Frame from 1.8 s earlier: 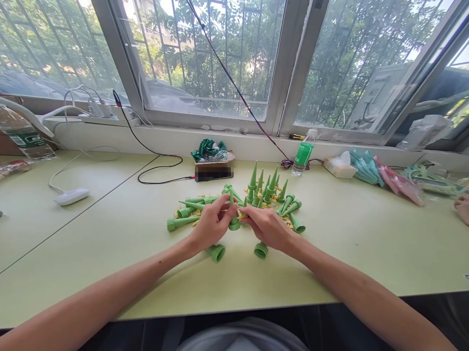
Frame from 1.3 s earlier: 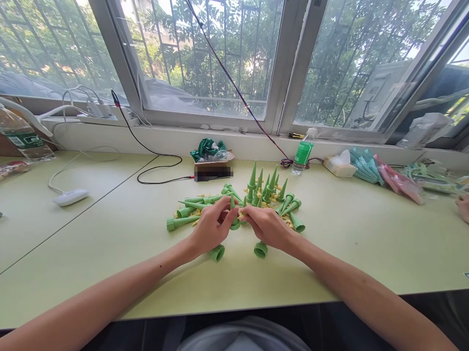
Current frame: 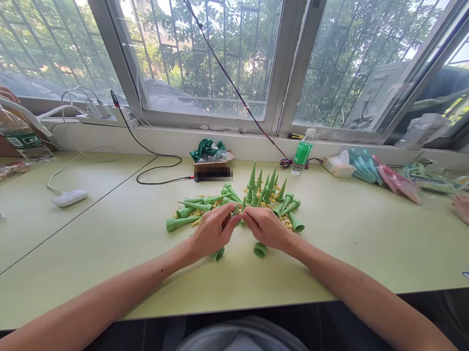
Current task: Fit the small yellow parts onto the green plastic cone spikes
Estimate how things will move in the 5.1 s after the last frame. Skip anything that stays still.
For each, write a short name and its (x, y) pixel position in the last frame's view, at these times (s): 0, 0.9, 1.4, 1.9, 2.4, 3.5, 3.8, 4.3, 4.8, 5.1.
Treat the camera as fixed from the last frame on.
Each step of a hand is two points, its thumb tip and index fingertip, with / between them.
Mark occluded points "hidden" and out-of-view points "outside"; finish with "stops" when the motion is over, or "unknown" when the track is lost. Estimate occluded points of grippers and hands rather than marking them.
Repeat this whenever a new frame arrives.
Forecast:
left hand: (238, 216)/(239, 215) (234, 199)/(231, 204) (235, 198)/(234, 203) (235, 202)/(233, 205) (238, 214)/(236, 215) (239, 221)/(246, 221) (240, 222)/(247, 221) (240, 219)/(244, 218) (236, 205)/(233, 208) (235, 207)/(234, 208)
right hand: (243, 216)/(249, 226) (242, 216)/(238, 212) (242, 219)/(238, 214) (242, 218)/(241, 217) (245, 215)/(253, 225) (246, 212)/(246, 219) (246, 212)/(247, 219) (246, 213)/(245, 219) (243, 219)/(237, 211) (243, 218)/(238, 214)

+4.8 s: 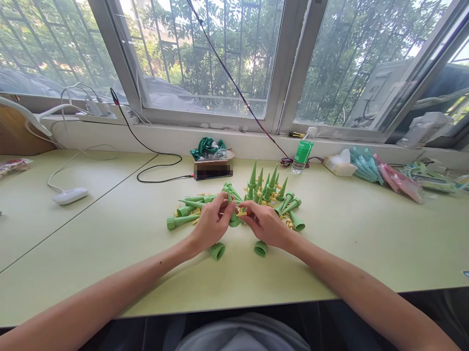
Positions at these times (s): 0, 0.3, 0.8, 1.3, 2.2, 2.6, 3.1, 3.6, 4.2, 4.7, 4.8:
green plastic cone spike: (233, 213) (232, 212) (234, 214) (237, 213) (237, 213) (244, 214) (231, 211) (237, 214) (244, 215) (234, 214) (234, 214)
left hand: (236, 203)/(234, 207) (236, 205)/(234, 207) (236, 210)/(235, 211) (238, 215)/(239, 214) (239, 217)/(240, 218) (240, 224)/(249, 220) (234, 202)/(232, 206) (237, 213)/(236, 218) (242, 227)/(249, 225) (235, 203)/(231, 214) (235, 202)/(229, 213)
right hand: (243, 217)/(238, 210) (244, 217)/(239, 212) (244, 216)/(241, 218) (244, 216)/(248, 223) (244, 217)/(252, 224) (245, 213)/(254, 223) (242, 218)/(239, 214) (244, 216)/(249, 224) (244, 213)/(254, 226) (242, 214)/(241, 211) (241, 215)/(240, 212)

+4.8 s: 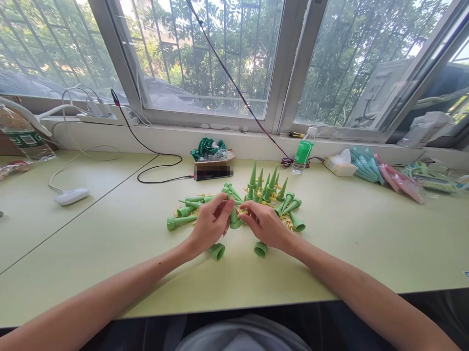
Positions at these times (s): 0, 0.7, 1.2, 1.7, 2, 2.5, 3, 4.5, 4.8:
green plastic cone spike: (234, 214) (242, 213) (239, 215) (231, 211) (230, 212) (237, 217) (244, 215) (235, 215) (236, 215)
left hand: (235, 203)/(229, 213) (238, 220)/(241, 222) (237, 215)/(240, 218) (233, 197)/(226, 209) (232, 199)/(225, 211) (238, 214)/(236, 223) (240, 223)/(245, 224) (237, 212)/(236, 215) (237, 213)/(236, 216)
right hand: (241, 215)/(240, 213) (245, 216)/(252, 225) (243, 215)/(251, 225) (239, 221)/(238, 216) (240, 221)/(240, 217) (244, 215)/(253, 225) (245, 214)/(254, 225) (243, 218)/(246, 225) (244, 217)/(250, 226)

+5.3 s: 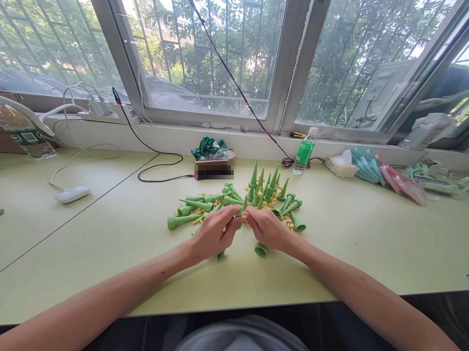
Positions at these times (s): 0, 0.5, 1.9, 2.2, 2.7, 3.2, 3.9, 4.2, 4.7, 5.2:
green plastic cone spike: (241, 214) (232, 211) (239, 215) (235, 214) (233, 215) (233, 216) (236, 216) (238, 215) (232, 212) (232, 214)
left hand: (240, 218)/(243, 219) (235, 199)/(228, 209) (240, 216)/(240, 220) (237, 206)/(233, 213) (236, 203)/(230, 213) (235, 205)/(234, 209) (238, 211)/(236, 215) (238, 216)/(239, 219) (235, 200)/(228, 210) (237, 198)/(230, 209)
right hand: (245, 215)/(253, 224) (241, 222)/(239, 214) (244, 215)/(250, 224) (243, 218)/(240, 213) (243, 218)/(240, 215) (242, 220)/(242, 219) (243, 219)/(251, 227) (244, 217)/(252, 226) (241, 220)/(240, 215) (242, 221)/(241, 218)

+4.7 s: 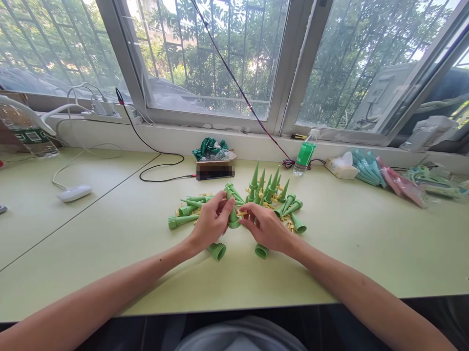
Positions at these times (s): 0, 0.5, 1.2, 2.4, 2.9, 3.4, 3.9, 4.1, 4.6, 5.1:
green plastic cone spike: (232, 213) (232, 214) (240, 217) (248, 219) (236, 213) (235, 216) (241, 214) (240, 213) (232, 210) (232, 212)
left hand: (236, 200)/(229, 210) (238, 199)/(230, 209) (242, 215)/(241, 217) (245, 227)/(253, 223) (239, 203)/(236, 205) (238, 206)/(238, 206) (239, 217)/(245, 212) (238, 213)/(242, 211) (236, 199)/(235, 202) (236, 200)/(234, 203)
right hand: (241, 220)/(240, 216) (242, 221)/(241, 218) (248, 213)/(256, 225) (249, 213)/(257, 224) (244, 214)/(240, 211) (244, 217)/(244, 222) (247, 218)/(250, 227) (245, 217)/(249, 226) (242, 221)/(240, 214) (242, 220)/(240, 215)

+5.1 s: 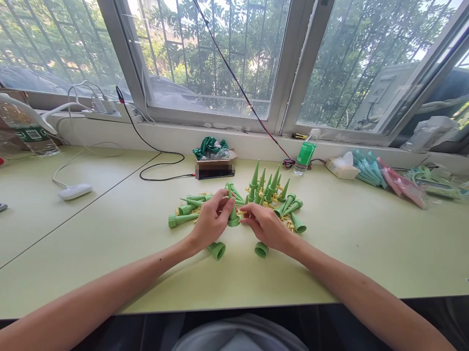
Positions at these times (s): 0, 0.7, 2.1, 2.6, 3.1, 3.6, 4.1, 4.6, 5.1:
left hand: (236, 199)/(234, 203) (238, 206)/(236, 208) (238, 203)/(236, 207) (238, 203)/(236, 206) (238, 210)/(237, 210) (238, 212)/(238, 212) (237, 197)/(234, 203) (237, 199)/(236, 202) (240, 217)/(243, 218)
right hand: (242, 219)/(240, 214) (244, 217)/(245, 223) (244, 217)/(242, 212) (245, 217)/(241, 217) (246, 218)/(246, 225) (246, 214)/(253, 226) (243, 219)/(240, 212) (245, 218)/(243, 216) (248, 213)/(258, 224)

